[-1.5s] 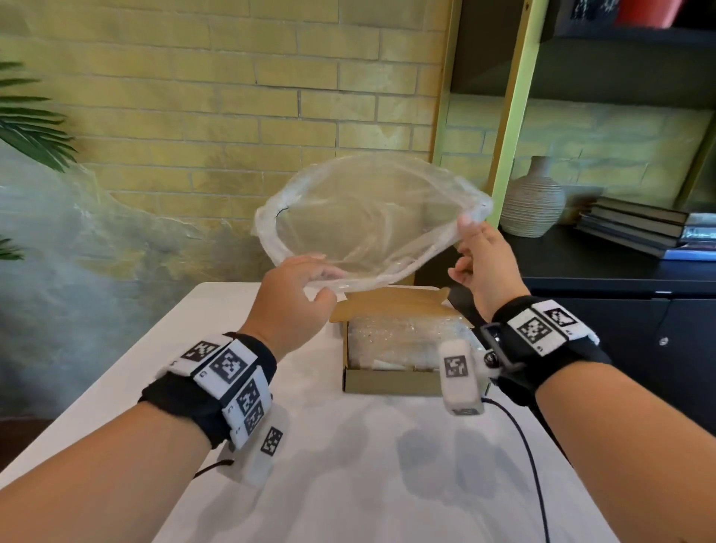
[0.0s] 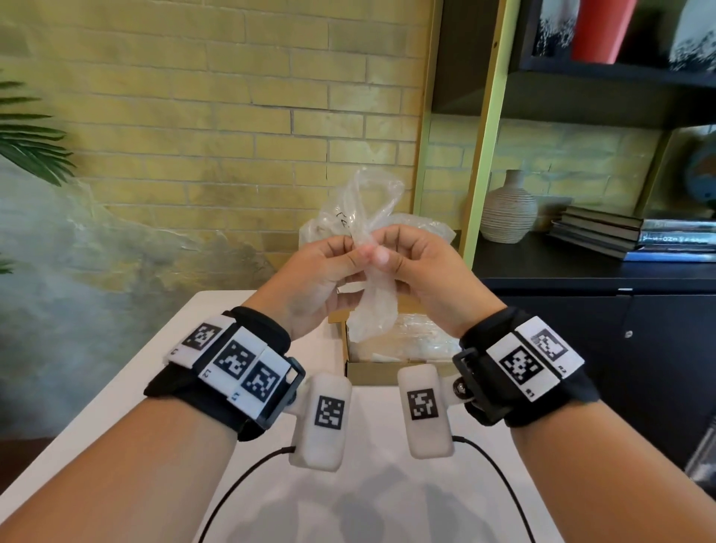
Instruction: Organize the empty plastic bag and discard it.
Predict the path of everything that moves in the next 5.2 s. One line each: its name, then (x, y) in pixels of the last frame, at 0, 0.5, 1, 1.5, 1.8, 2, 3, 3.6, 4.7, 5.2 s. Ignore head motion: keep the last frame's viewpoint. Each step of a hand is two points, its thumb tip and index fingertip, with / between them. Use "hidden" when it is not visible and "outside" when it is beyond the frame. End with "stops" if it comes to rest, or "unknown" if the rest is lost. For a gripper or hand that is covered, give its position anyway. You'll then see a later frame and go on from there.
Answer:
clear plastic bag: (371, 235) (374, 241) (375, 243) (371, 234) (371, 235) (365, 243) (379, 253) (375, 292) (388, 295) (382, 299)
left hand: (377, 249)/(375, 257) (379, 249)/(354, 256) (351, 246)/(349, 245) (249, 222)/(264, 222) (245, 242)/(259, 236) (246, 249)/(254, 242) (277, 271)/(282, 227) (283, 272)/(283, 239) (291, 263)/(297, 259) (283, 265)/(286, 260)
right hand: (363, 242)/(361, 251) (371, 262)/(374, 252) (384, 257)/(401, 228) (489, 239)/(477, 240) (489, 242)/(491, 241) (469, 256)/(465, 245) (487, 279)/(482, 230) (456, 281)/(452, 292) (492, 266)/(479, 264) (487, 260)/(484, 267)

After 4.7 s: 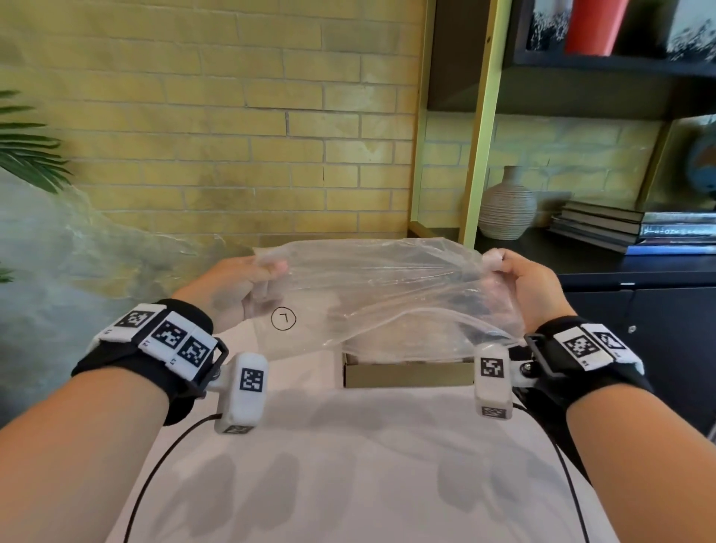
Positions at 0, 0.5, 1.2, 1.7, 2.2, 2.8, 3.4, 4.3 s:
clear plastic bag: (384, 297) (378, 301) (381, 305) (380, 289) (376, 292) (380, 284) (383, 281) (387, 271)
left hand: (286, 267)/(291, 262) (277, 268)/(280, 264) (282, 278)/(275, 264) (264, 274)/(273, 269) (278, 272)/(273, 246) (261, 284)/(269, 277) (282, 281)/(282, 260) (289, 258)/(276, 255)
right hand: (489, 265)/(475, 264) (484, 259)/(480, 266) (477, 266)/(480, 268) (490, 276)/(486, 277) (478, 286)/(473, 266) (493, 281)/(486, 280) (484, 281)/(478, 268) (489, 263)/(490, 257)

